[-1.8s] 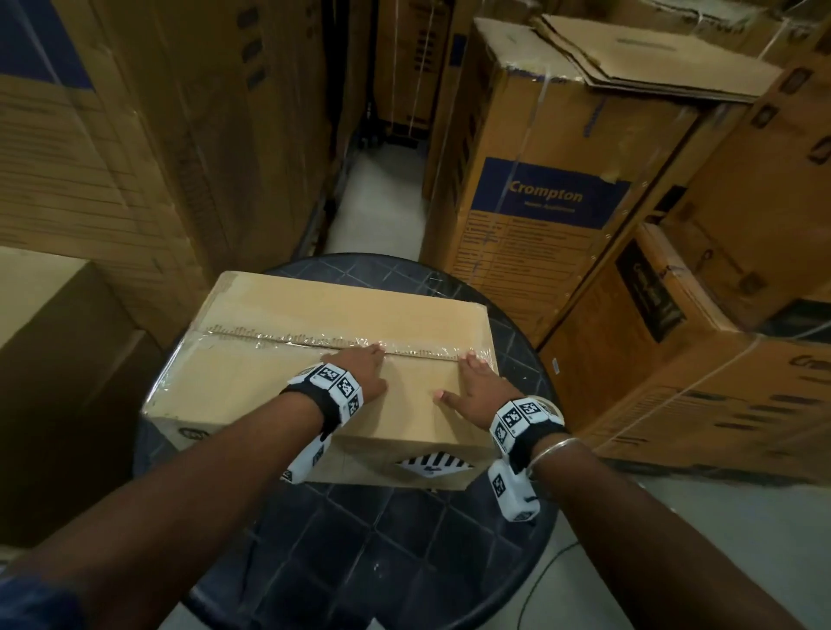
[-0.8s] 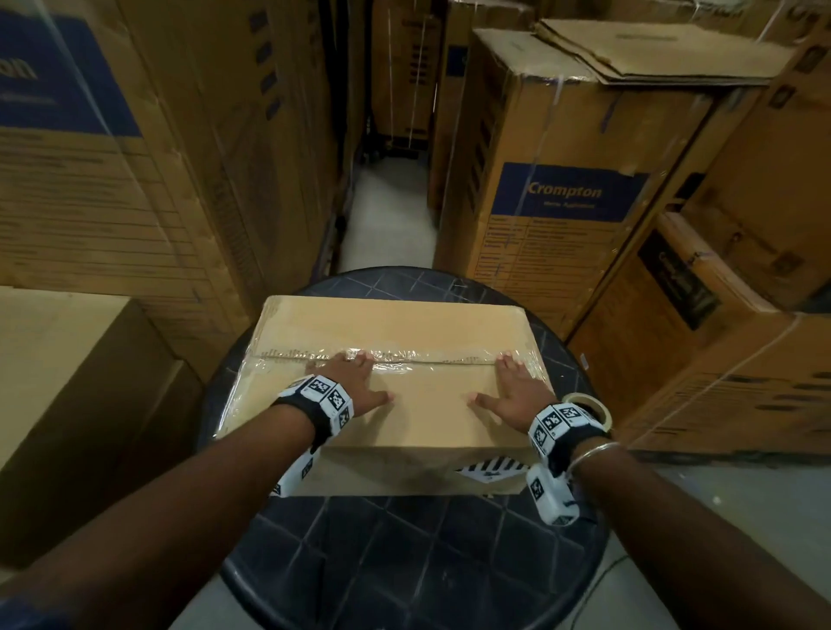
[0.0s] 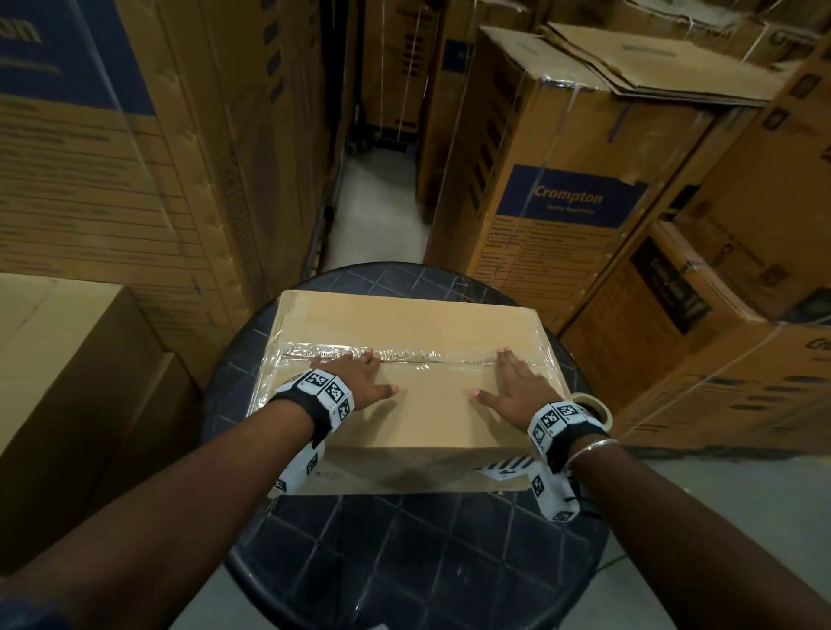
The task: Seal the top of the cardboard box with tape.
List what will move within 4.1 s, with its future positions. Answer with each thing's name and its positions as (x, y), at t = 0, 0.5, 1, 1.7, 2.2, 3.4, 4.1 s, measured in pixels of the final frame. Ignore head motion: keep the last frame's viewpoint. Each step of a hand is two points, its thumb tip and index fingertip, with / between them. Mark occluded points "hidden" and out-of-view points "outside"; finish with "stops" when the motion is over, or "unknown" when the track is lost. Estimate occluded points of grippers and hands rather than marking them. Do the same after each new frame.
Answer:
taped cardboard box with striped label: (409, 384) (414, 384) (415, 384) (410, 385) (402, 388) (379, 385) (378, 387)
left hand: (395, 386)/(378, 354) (373, 388)/(350, 349) (369, 384)/(350, 351) (332, 381)/(315, 354) (313, 379)/(306, 350) (275, 378)/(287, 357) (258, 423)/(267, 389)
right hand: (473, 391)/(501, 353) (461, 393)/(493, 357) (423, 397)/(453, 357) (372, 389)/(409, 354) (329, 393)/(363, 355) (242, 451)/(277, 385) (265, 456)/(281, 388)

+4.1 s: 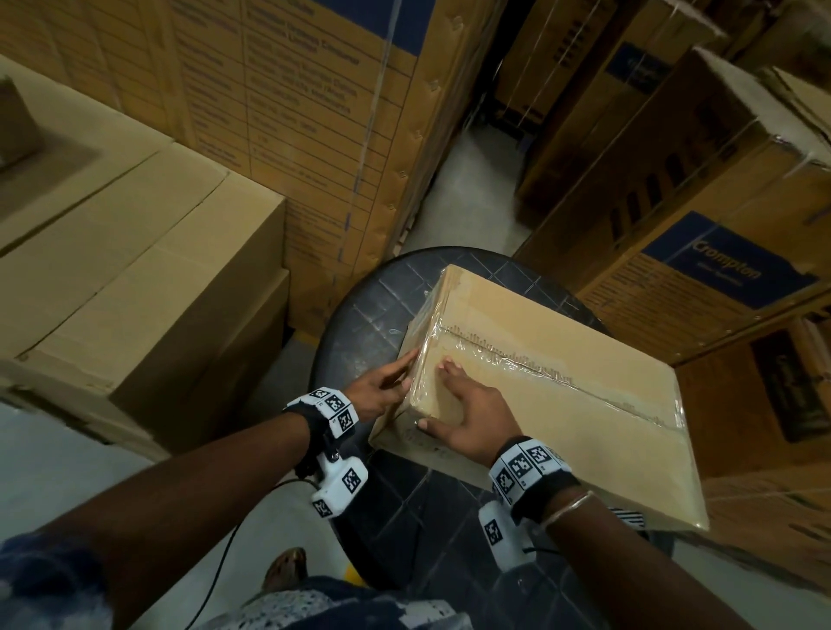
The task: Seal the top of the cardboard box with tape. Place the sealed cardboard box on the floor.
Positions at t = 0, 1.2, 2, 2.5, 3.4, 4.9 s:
taped cardboard box with striped label: (545, 400) (573, 412) (560, 390) (543, 377) (529, 375) (524, 436)
left hand: (422, 389)/(417, 354) (399, 384)/(413, 366) (434, 316)/(434, 306) (454, 293)/(453, 283) (455, 272)/(454, 275) (419, 404)/(398, 403)
right hand: (422, 422)/(443, 361) (420, 415)/(438, 365) (450, 367)/(440, 365) (451, 360)/(444, 357) (436, 376)/(500, 362) (539, 510)/(585, 510)

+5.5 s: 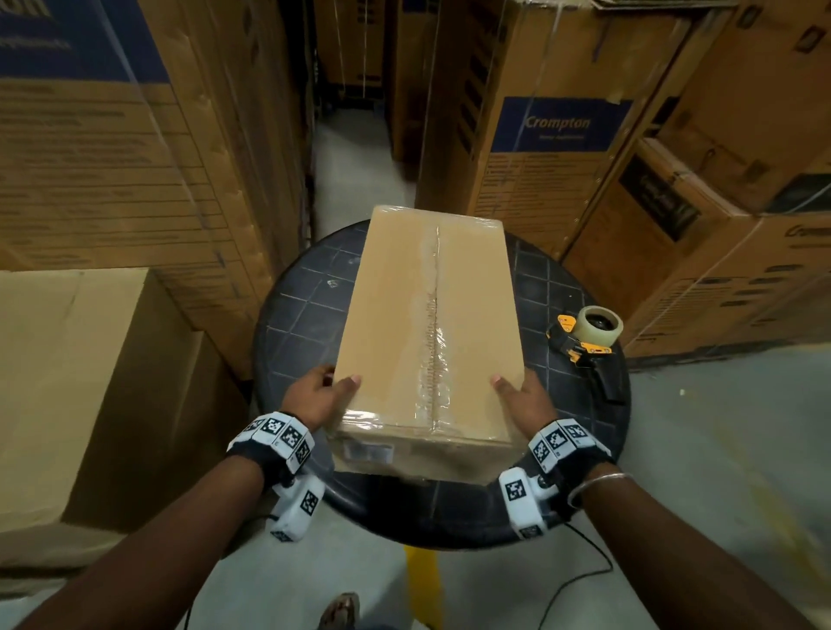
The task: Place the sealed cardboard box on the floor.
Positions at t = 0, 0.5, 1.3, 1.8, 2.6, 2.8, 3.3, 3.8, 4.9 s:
taped cardboard box with striped label: (431, 335) (440, 339) (700, 317) (822, 367) (754, 396) (722, 399) (690, 427) (666, 439) (684, 433)
left hand: (359, 376)/(346, 377) (376, 354)/(368, 352) (685, 327)/(653, 324) outside/(793, 359) (739, 374)/(720, 370) (709, 382)/(695, 377) (675, 422)/(671, 416) (676, 476)/(670, 467) (690, 462)/(679, 457)
right hand: (495, 375)/(511, 373) (502, 364)/(521, 378) outside outside outside (787, 425)/(793, 447) (738, 463)/(747, 475) (730, 481)/(738, 472) (745, 489)/(757, 495)

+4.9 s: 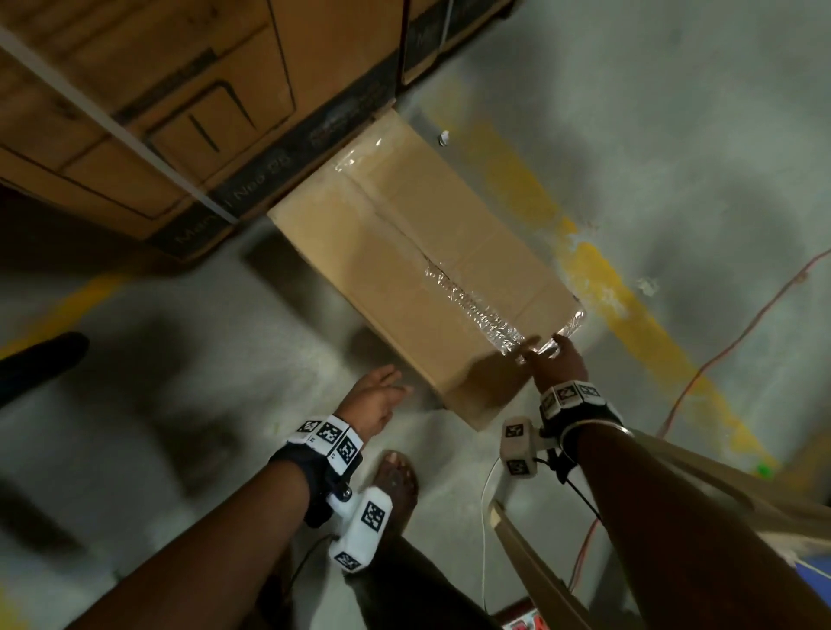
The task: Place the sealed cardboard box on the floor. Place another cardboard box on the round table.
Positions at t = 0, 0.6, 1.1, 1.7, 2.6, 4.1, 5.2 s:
left hand: (401, 395)/(393, 372) outside unknown
right hand: (525, 355)/(550, 340) outside unknown

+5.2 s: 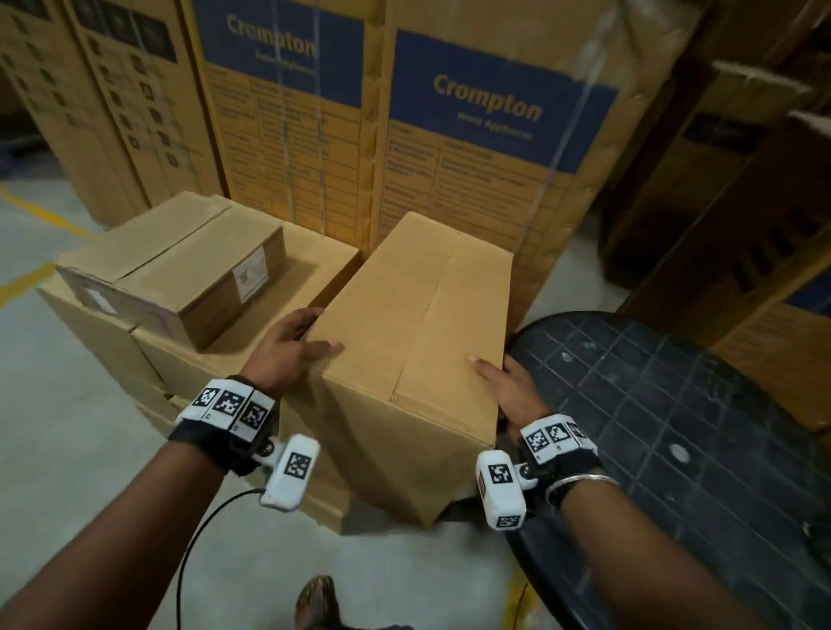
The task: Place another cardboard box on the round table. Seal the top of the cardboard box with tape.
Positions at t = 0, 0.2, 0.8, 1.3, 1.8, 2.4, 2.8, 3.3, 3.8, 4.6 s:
plain long cardboard box: (415, 357) (490, 388) (697, 456) (738, 448) (745, 455) (724, 456) (725, 454) (702, 443) (694, 440) (706, 461)
left hand: (340, 344)/(333, 313) (420, 380)/(411, 341) (660, 451)/(644, 413) (724, 470)/(703, 431) (739, 497)/(726, 472) (743, 470)/(731, 453) (745, 473)/(724, 452) (732, 471)/(712, 451) (730, 473)/(713, 450) (737, 431)/(711, 427)
right hand: (471, 361)/(475, 352) (549, 407)/(557, 391) (790, 488)/(790, 466) outside outside outside outside outside outside outside

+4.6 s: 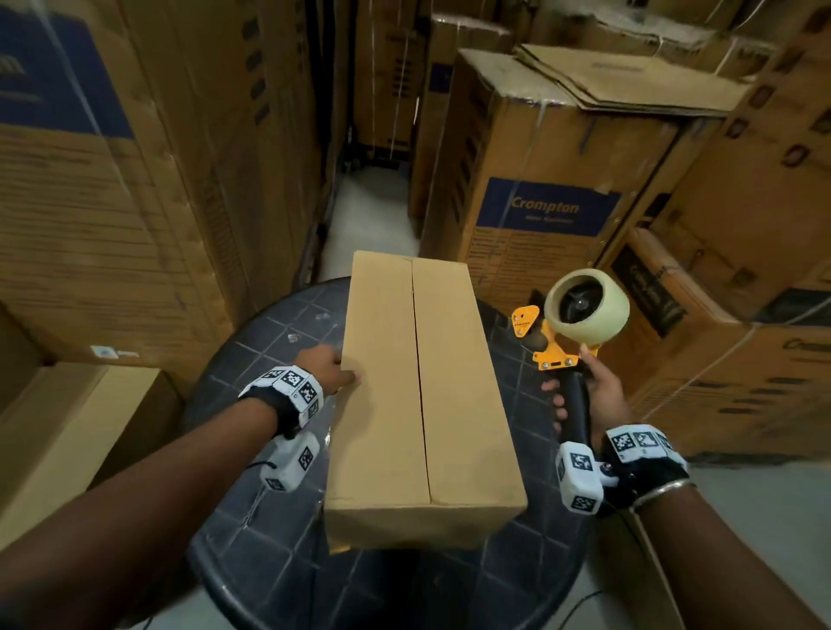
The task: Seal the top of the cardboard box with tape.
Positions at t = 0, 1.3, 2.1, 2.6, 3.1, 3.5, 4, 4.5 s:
orange tape dispenser with clear tape roll: (571, 335) (448, 285) (464, 253) (458, 249) (456, 252) (447, 258) (442, 260) (439, 263)
left hand: (358, 373)/(345, 376) (373, 279)/(375, 299) (405, 251)/(420, 263) (416, 264)/(421, 267) (424, 265)/(421, 267) (424, 261)/(415, 261) (417, 264)/(414, 263) (417, 263)/(410, 262)
right hand: (583, 345)/(547, 389) (474, 283)/(441, 348) (485, 258)/(448, 314) (473, 257)/(444, 310) (467, 256)/(444, 308) (457, 266)/(435, 316) (446, 265)/(425, 318) (444, 266)/(424, 320)

